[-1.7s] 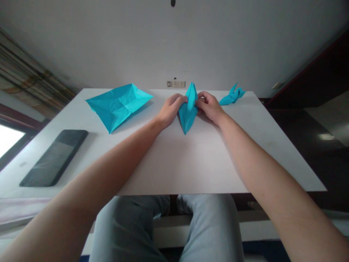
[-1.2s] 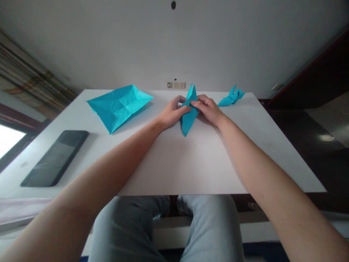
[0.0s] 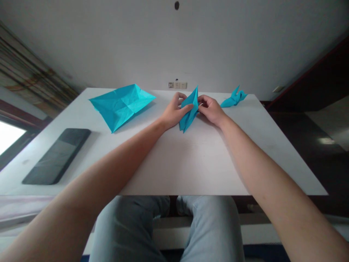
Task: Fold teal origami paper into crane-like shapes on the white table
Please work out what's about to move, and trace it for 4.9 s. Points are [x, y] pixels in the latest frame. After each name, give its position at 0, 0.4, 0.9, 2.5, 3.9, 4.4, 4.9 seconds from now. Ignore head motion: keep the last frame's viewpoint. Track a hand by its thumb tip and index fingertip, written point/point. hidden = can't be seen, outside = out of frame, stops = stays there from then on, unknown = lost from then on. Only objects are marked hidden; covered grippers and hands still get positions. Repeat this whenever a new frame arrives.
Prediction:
creased teal origami paper: [190, 109] [190, 106] [190, 106] [192, 96] [193, 100] [199, 99] [201, 100]
left hand: [194, 104]/[185, 100] [199, 113]/[190, 99] [190, 104]/[188, 97] [190, 96]/[185, 107] [189, 90]/[182, 104] unknown
right hand: [191, 107]/[195, 103] [188, 110]/[194, 103] [192, 106]/[193, 98] [197, 96]/[198, 92] [197, 95]/[196, 99] [198, 95]/[199, 96] [201, 91]/[201, 95]

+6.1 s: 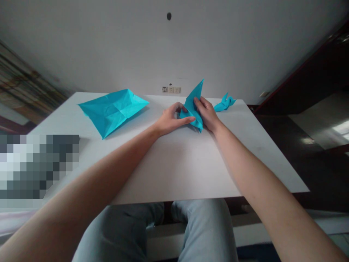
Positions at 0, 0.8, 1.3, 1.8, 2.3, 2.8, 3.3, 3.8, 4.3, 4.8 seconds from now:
creased teal origami paper: [194, 106] [193, 110] [192, 110] [185, 109] [185, 109] [188, 115] [188, 111] [188, 119] [183, 112] [188, 106]
left hand: [194, 119]/[185, 113] [189, 118]/[183, 115] [187, 116]/[183, 114] [183, 106]/[180, 111] [181, 102]/[178, 105] [188, 107]/[182, 108] [185, 101]/[181, 106] [185, 110]/[182, 113] [186, 112]/[181, 98] [192, 123]/[181, 91]
right hand: [194, 95]/[190, 102] [188, 103]/[187, 106] [187, 106]/[188, 107] [186, 112]/[187, 105] [182, 113]/[185, 108] [180, 119]/[183, 110] [186, 117]/[186, 100] [184, 122]/[182, 108] [185, 104]/[187, 110] [192, 97]/[192, 104]

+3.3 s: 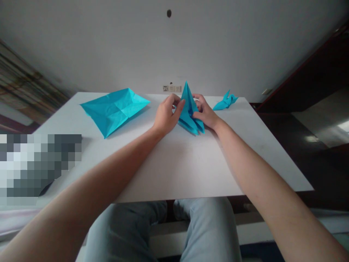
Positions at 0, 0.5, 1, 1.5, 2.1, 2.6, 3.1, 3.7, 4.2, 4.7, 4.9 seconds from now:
creased teal origami paper: [189, 110] [189, 118] [184, 110] [189, 104] [190, 96] stops
left hand: [186, 100]/[181, 105] [186, 108]/[183, 111] [187, 110]/[182, 96] [193, 122]/[182, 89] [185, 111]/[180, 90] [184, 104]/[182, 95] [183, 110]/[183, 98] [183, 107]/[183, 100] [183, 111]/[183, 100] [184, 115]/[184, 100] [184, 115]/[184, 100]
right hand: [187, 115]/[187, 99] [185, 121]/[183, 107] [186, 102]/[188, 108] [193, 95]/[193, 102] [197, 92]/[195, 98] [191, 98]/[192, 102] unknown

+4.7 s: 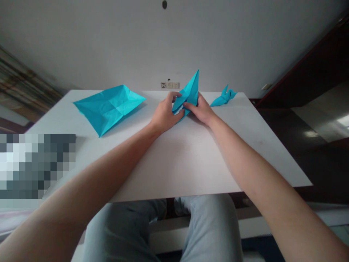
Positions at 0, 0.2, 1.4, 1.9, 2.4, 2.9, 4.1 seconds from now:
left hand: [181, 112]/[180, 96] [181, 111]/[181, 96] [182, 110]/[181, 98] [182, 111]/[182, 99] [182, 111]/[182, 100] [183, 112]/[183, 100] [177, 102]/[179, 96]
right hand: [181, 102]/[183, 94] [180, 104]/[183, 94] [179, 104]/[181, 98] [179, 105]/[181, 99] [179, 105]/[181, 99] [179, 105]/[181, 99] [178, 116]/[186, 88]

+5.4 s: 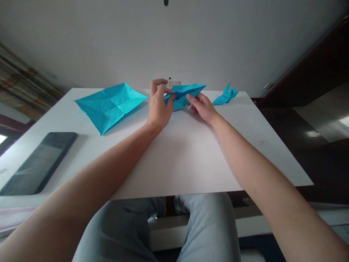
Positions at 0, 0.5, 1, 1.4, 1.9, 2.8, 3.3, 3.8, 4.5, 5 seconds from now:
creased teal origami paper: [183, 96] [184, 94] [184, 101] [188, 102] [189, 102] [187, 91] [180, 90] [185, 100] [179, 83] [179, 82]
left hand: [172, 95]/[171, 94] [172, 92]/[173, 90] [175, 93]/[174, 91] [180, 101]/[178, 98] [179, 98]/[177, 97] [174, 93]/[172, 91] [166, 88]/[164, 87] [177, 97]/[176, 95] [164, 86]/[160, 91] [165, 90]/[162, 92]
right hand: [186, 93]/[186, 99] [181, 100]/[182, 97] unknown

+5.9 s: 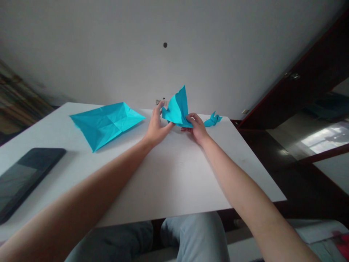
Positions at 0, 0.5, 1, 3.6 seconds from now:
left hand: [177, 123]/[165, 103] [172, 117]/[170, 118] [173, 118]/[165, 117] unknown
right hand: [185, 114]/[189, 118] [190, 111]/[187, 118] [196, 107]/[183, 116] [184, 116]/[185, 115]

